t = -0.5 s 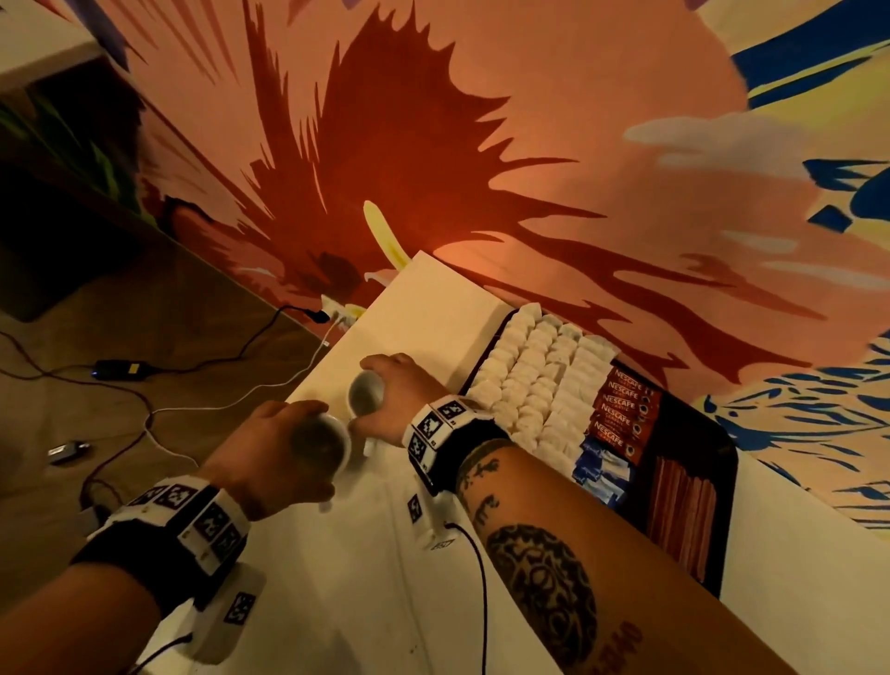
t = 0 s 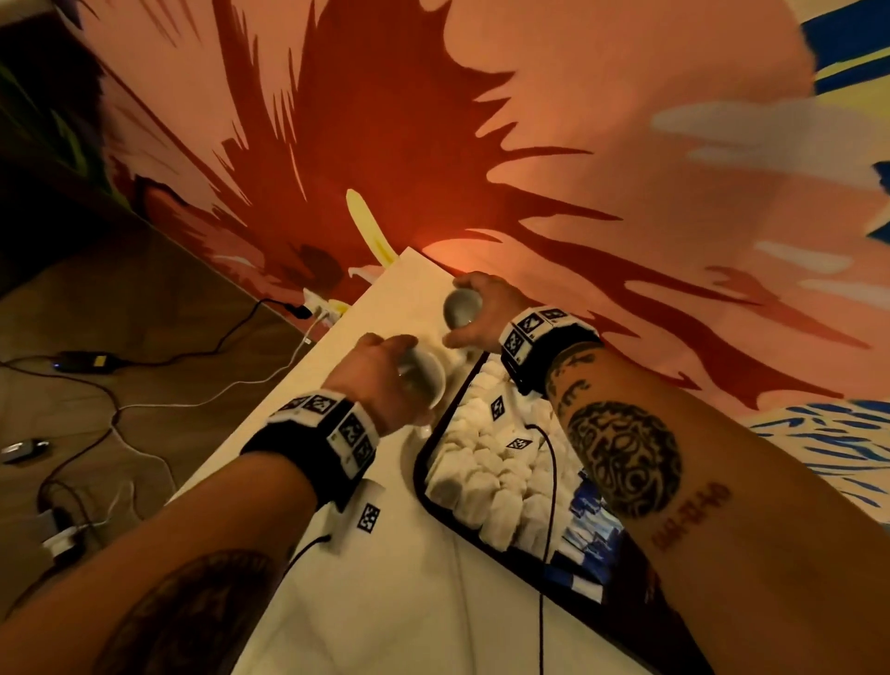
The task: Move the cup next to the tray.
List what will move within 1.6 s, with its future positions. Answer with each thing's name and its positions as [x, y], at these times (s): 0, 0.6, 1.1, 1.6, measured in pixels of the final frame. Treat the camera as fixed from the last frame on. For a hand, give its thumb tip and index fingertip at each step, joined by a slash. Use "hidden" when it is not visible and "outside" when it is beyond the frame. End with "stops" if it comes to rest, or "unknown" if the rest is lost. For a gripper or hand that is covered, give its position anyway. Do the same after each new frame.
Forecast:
white ceramic cup: [421, 376] [440, 355] [446, 359] [444, 362]
left hand: [426, 418]/[410, 341] [448, 386]/[419, 310] [459, 391]/[422, 318] [469, 386]/[412, 312]
right hand: [440, 345]/[456, 285] [464, 343]/[453, 284] [468, 344]/[449, 284] [464, 338]/[453, 271]

